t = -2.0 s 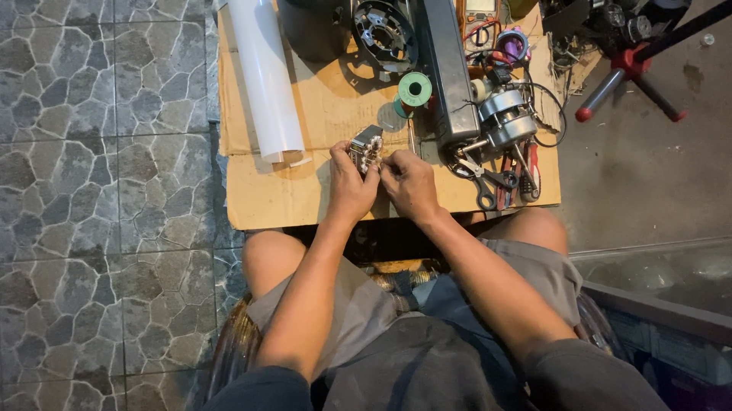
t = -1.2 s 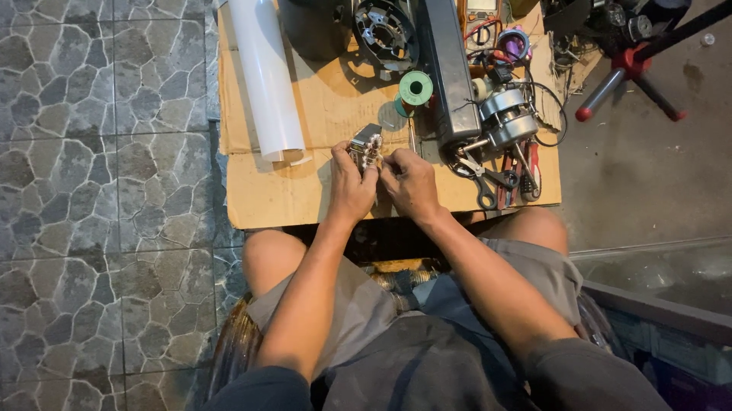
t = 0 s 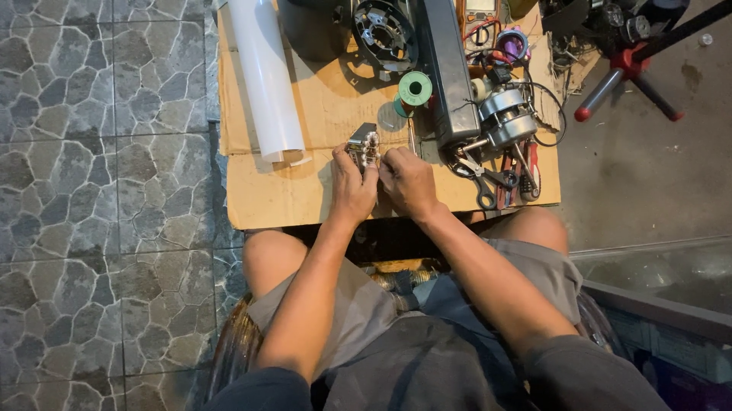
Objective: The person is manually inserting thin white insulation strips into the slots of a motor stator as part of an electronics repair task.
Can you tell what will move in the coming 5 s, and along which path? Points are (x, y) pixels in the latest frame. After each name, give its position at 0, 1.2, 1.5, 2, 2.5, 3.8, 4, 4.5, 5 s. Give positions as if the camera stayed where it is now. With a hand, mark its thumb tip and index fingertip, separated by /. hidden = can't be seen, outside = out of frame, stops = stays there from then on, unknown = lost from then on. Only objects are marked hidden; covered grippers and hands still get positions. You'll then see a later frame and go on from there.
left hand: (370, 165)/(351, 144) (370, 169)/(356, 149) (370, 168)/(357, 149) (369, 168)/(356, 149) (367, 168)/(356, 147) (364, 167)/(347, 141) (365, 167)/(351, 144) (366, 166)/(351, 146) (388, 167)/(366, 147)
right hand: (383, 165)/(385, 168) (382, 164)/(388, 165) (381, 168)/(384, 164) (381, 163)/(382, 160) (379, 168)/(383, 163) (385, 154)/(383, 149) (390, 156)/(387, 151) (382, 158)/(377, 153) (403, 150)/(391, 150)

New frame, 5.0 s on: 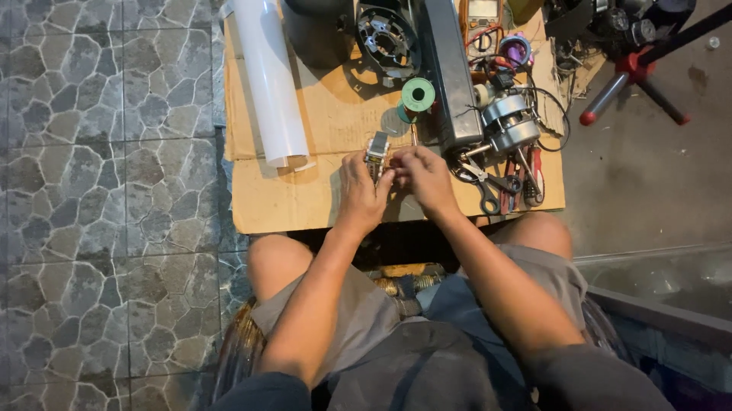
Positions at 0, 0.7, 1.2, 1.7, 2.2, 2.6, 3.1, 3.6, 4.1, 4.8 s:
small screwdriver: (415, 138) (415, 138) (415, 138) (415, 138) (419, 170) (406, 183) (401, 182) (395, 175) (420, 167) (390, 146)
left hand: (390, 173)/(369, 153) (372, 164)/(366, 148) (366, 166)/(369, 154) (367, 148)/(360, 151) (358, 151)/(359, 151) (355, 147)/(358, 147) (357, 147)/(361, 144) (369, 150)/(363, 151) (357, 146)/(358, 150) (371, 150)/(363, 152)
right hand: (405, 157)/(393, 157) (402, 162)/(408, 147) (392, 164)/(402, 146) (395, 177)/(384, 154) (417, 188)/(423, 173) (411, 192)/(398, 175) (405, 191)/(396, 177) (400, 184)/(390, 169) (427, 181)/(418, 155) (380, 168)/(377, 167)

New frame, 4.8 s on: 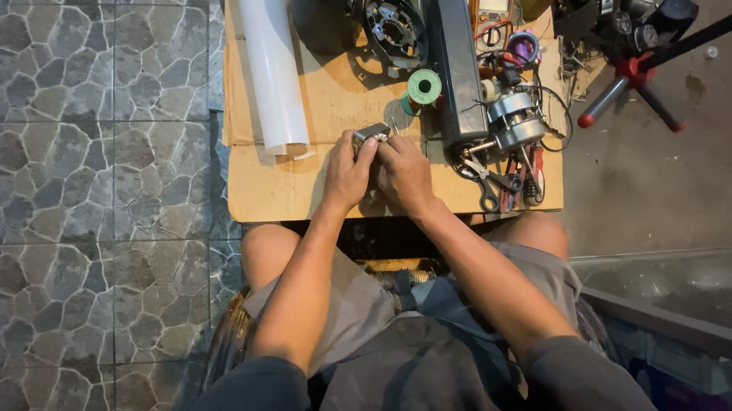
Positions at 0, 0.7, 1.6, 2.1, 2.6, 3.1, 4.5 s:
right hand: (382, 160)/(379, 159) (390, 163)/(391, 158) (394, 163)/(389, 161) (393, 169)/(391, 166) (392, 167)/(390, 166) (394, 158)/(389, 152) (385, 154)/(390, 141)

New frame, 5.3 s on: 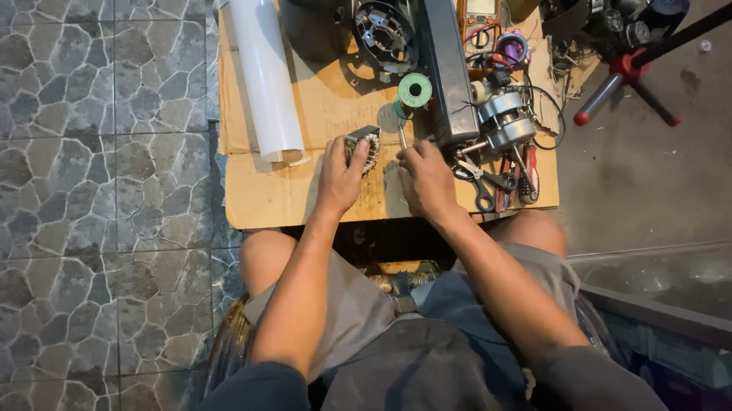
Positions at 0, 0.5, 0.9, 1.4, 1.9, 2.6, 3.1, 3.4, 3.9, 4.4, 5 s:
motor stator with white insulation: (364, 150) (375, 153) (389, 161) stops
small screwdriver: (405, 147) (419, 152) (399, 136) stops
left hand: (362, 140)/(358, 149) (397, 168)/(370, 162) (408, 186)/(383, 160) (399, 192)/(372, 157) (372, 161)/(374, 152) (370, 157)/(371, 157) (374, 157)/(374, 156) (374, 161)/(374, 156) (375, 159)/(372, 157) (378, 156)/(373, 158) (381, 151)/(380, 148)
right hand: (400, 171)/(402, 159) (418, 171)/(415, 160) (414, 167)/(407, 156) (401, 167)/(407, 146) (401, 166)/(408, 146) (403, 164)/(407, 142) (404, 162)/(407, 140) (401, 164)/(404, 142) (400, 165)/(405, 144) stops

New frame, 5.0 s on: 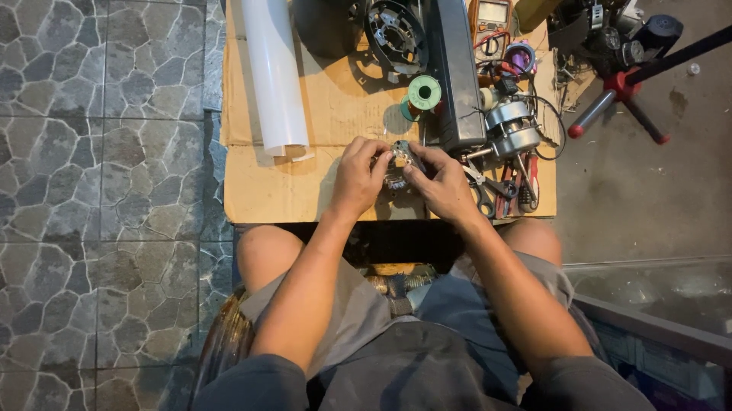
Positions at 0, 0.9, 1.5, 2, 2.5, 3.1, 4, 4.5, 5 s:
motor stator with white insulation: (399, 167) (393, 161) (375, 146) (376, 156) (383, 159) (387, 160) (377, 157) stops
small screwdriver: (421, 136) (421, 136) (421, 136) (421, 136) (421, 136) (421, 136) (430, 162) (428, 175) (416, 172)
left hand: (390, 152)/(388, 150) (377, 155)/(392, 148) (395, 139)/(379, 144) (388, 139)/(377, 162) (382, 143)/(374, 165) (398, 150)/(380, 163) (383, 145)/(371, 163) stops
right hand: (404, 168)/(410, 145) (390, 141)/(400, 137) (406, 127)/(399, 143) (405, 160)/(398, 138) (401, 155)/(401, 148) (402, 172)/(404, 169) (430, 193)/(432, 166) (417, 184)/(408, 165) (411, 179)/(397, 161)

